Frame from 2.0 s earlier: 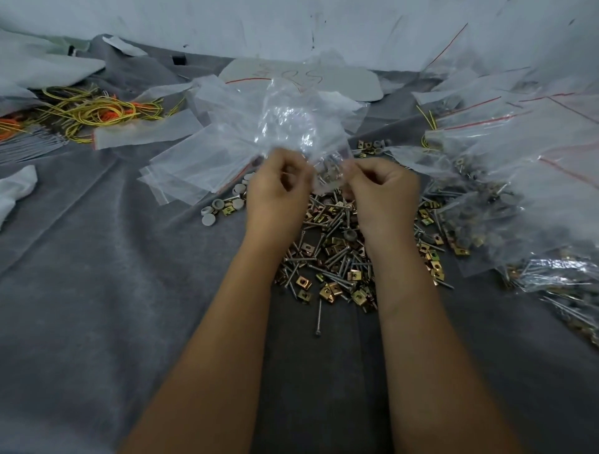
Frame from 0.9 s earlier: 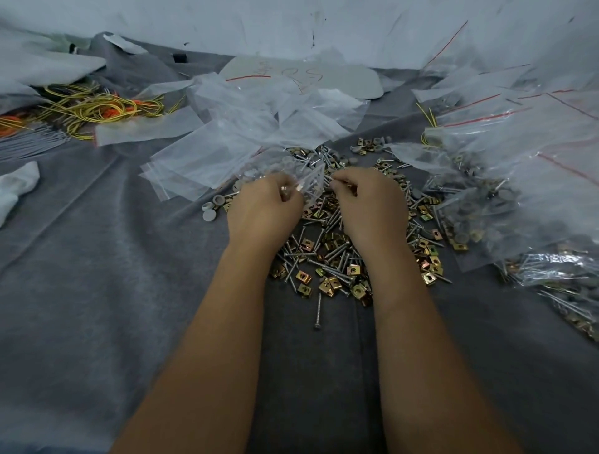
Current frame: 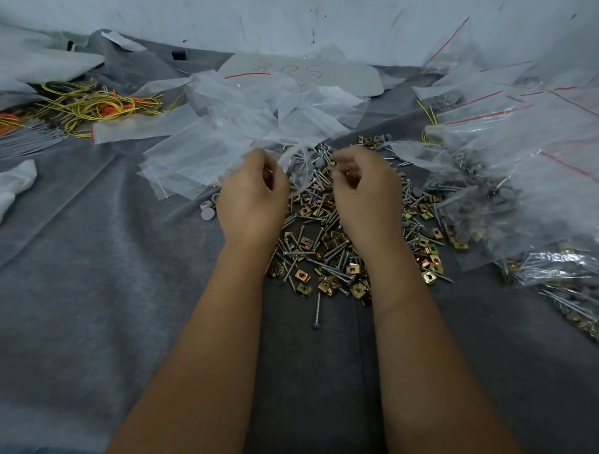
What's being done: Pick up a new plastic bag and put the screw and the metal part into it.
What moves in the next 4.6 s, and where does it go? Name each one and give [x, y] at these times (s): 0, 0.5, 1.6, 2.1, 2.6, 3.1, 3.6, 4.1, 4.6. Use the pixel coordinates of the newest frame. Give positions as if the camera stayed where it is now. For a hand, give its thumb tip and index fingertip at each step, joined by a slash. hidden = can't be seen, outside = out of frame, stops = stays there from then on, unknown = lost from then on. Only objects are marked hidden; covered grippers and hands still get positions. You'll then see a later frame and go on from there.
clear plastic zip bag: [283, 164] [285, 167] [288, 168] [276, 160] [284, 170] [280, 169] [283, 163] [281, 167] [269, 165]
long silver screw: hidden [323, 199] [307, 188] hidden hidden hidden hidden hidden hidden
long silver screw: hidden hidden hidden hidden [304, 215] [318, 172] hidden hidden hidden
left hand: [275, 167]/[276, 173] [279, 175]/[284, 171] [285, 174]/[296, 173] [262, 157]/[267, 158] [277, 176]/[284, 173] [285, 175]/[293, 177] [278, 164]/[286, 161] [290, 180]/[296, 174] [291, 173]/[299, 176]
right hand: [335, 170]/[328, 153] [326, 197]/[320, 193] [314, 187]/[309, 180] [332, 175]/[321, 162] [312, 207]/[310, 204] [330, 174]/[327, 172] [322, 187]/[312, 176] [319, 195]/[318, 191] [318, 188]/[304, 178]

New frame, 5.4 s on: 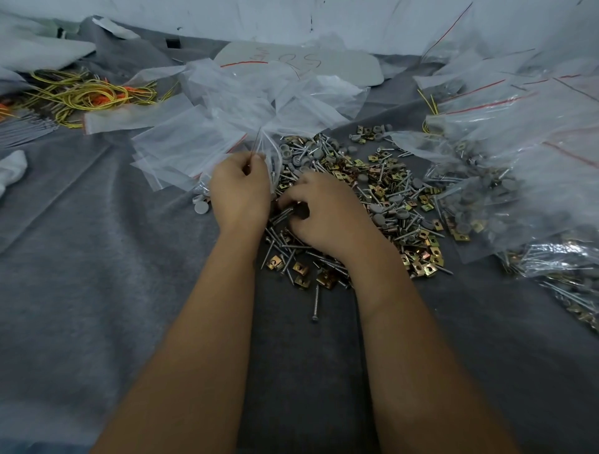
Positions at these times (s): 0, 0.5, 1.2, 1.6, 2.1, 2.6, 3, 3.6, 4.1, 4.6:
clear plastic zip bag: [260, 152] [265, 153] [265, 155] [266, 150] [268, 152] [266, 155] [273, 154] [266, 152] [268, 156] [276, 156]
long silver screw: [280, 216] [281, 217] [306, 175] hidden hidden hidden hidden hidden hidden hidden
left hand: [254, 157]/[268, 168] [259, 155]/[274, 166] [291, 171]/[303, 167] [258, 159]/[265, 147] [264, 159]/[275, 154] [286, 173]/[297, 169] [269, 161]/[284, 153] [259, 158]/[274, 153] [279, 170]/[291, 162] [274, 164]/[291, 163]
right hand: [287, 215]/[273, 202] [286, 207]/[281, 203] [309, 175]/[303, 163] [298, 202]/[287, 199] [288, 209]/[282, 207] [320, 166]/[312, 163] [311, 173]/[305, 166] [298, 204]/[296, 203] [330, 163]/[322, 158] [311, 174]/[300, 145]

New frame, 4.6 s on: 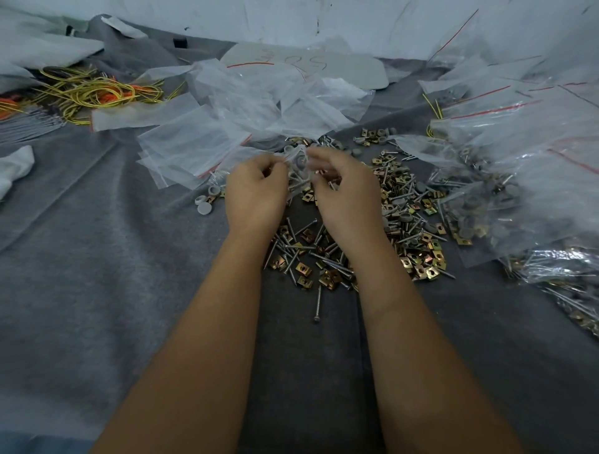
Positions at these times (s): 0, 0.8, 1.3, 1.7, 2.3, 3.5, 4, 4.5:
left hand: [279, 165]/[296, 164] [270, 162]/[288, 154] [285, 165]/[297, 157] stops
right hand: [316, 175]/[306, 147] [322, 197]/[318, 191] [331, 177]/[328, 173] [326, 177]/[316, 167] [306, 197]/[306, 192] [354, 177]/[330, 173] [347, 192]/[327, 191] [324, 200]/[312, 191]

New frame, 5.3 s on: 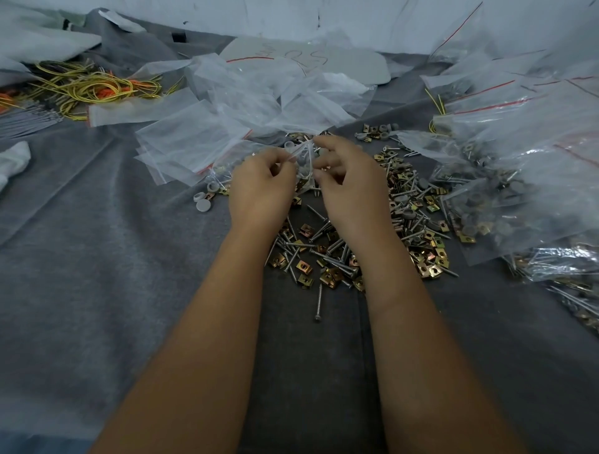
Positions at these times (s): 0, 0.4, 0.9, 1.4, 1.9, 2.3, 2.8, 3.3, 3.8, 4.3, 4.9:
brass square metal clip: [306, 230] [305, 227] [325, 202] [321, 210] [319, 206] [318, 204] [314, 187] [310, 168] hidden hidden hidden
left hand: [288, 162]/[301, 157] [280, 158]/[294, 160] [279, 159]/[295, 157] [271, 155]/[284, 153] [272, 154]/[284, 154] [273, 156]/[287, 154] [278, 156]/[291, 153] [288, 161]/[302, 155] [271, 154]/[287, 149] [280, 155]/[294, 149] [277, 155]/[288, 155]
right hand: [317, 169]/[310, 138] [298, 227]/[292, 221] [308, 205]/[305, 198] [296, 223]/[288, 217] [286, 222]/[275, 217] [308, 210]/[298, 203] [307, 176]/[302, 162] [305, 172]/[303, 153] [301, 199]/[304, 190] [318, 160]/[314, 152] [294, 249]/[311, 243]

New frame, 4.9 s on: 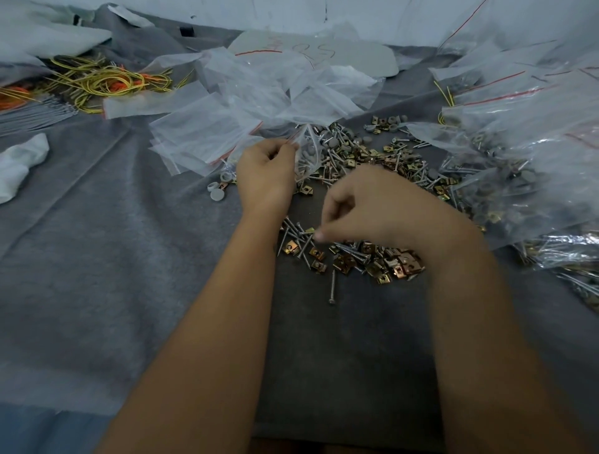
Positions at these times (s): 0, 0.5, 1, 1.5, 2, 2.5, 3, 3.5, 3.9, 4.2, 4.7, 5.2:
clear plastic zip bag: [297, 148] [297, 148] [297, 148] [297, 148] [299, 148] [296, 146] [298, 146] [302, 149] [298, 170] [291, 168] [269, 139] [276, 134]
left hand: [289, 145]/[300, 145] [287, 145]/[300, 147] [291, 145]/[301, 145] [289, 144]/[302, 143] [289, 145]/[302, 145] [286, 145]/[300, 146] [285, 145]/[300, 146] [296, 145]/[309, 144] [225, 124]/[266, 120] [217, 131]/[233, 119] [258, 136]/[271, 139] [266, 142]/[281, 137]
right hand: [308, 236]/[324, 230] [309, 220]/[295, 206] [317, 184]/[306, 175] [323, 176]/[321, 166] [325, 168]/[325, 164] [326, 183]/[310, 169] [305, 194]/[316, 183] [338, 147]/[336, 143] [346, 155]/[329, 146] [353, 170]/[330, 165] [374, 157]/[356, 132] [334, 144]/[329, 131]

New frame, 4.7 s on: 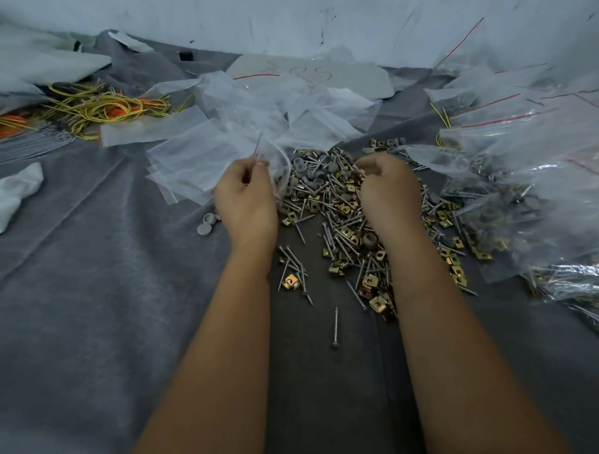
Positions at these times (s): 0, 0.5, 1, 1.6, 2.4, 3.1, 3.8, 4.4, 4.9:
clear plastic zip bag: [268, 167] [275, 162] [293, 173] [306, 172] [312, 181] [309, 175] [307, 174] [302, 172] [299, 171]
left hand: [256, 164]/[270, 167] [264, 170]/[280, 165] [290, 166]/[299, 177] [298, 160]/[308, 164] [307, 173]/[309, 178] [302, 166]/[312, 174] [297, 164]/[314, 159] [285, 161]/[297, 153] [283, 160]/[298, 150]
right hand: [375, 183]/[355, 157] [333, 168]/[327, 154] [337, 196]/[329, 181] [353, 174]/[337, 158] [332, 201]/[331, 200] [351, 171]/[342, 168] [347, 184]/[342, 177] [338, 172]/[330, 153] [330, 195]/[326, 196]

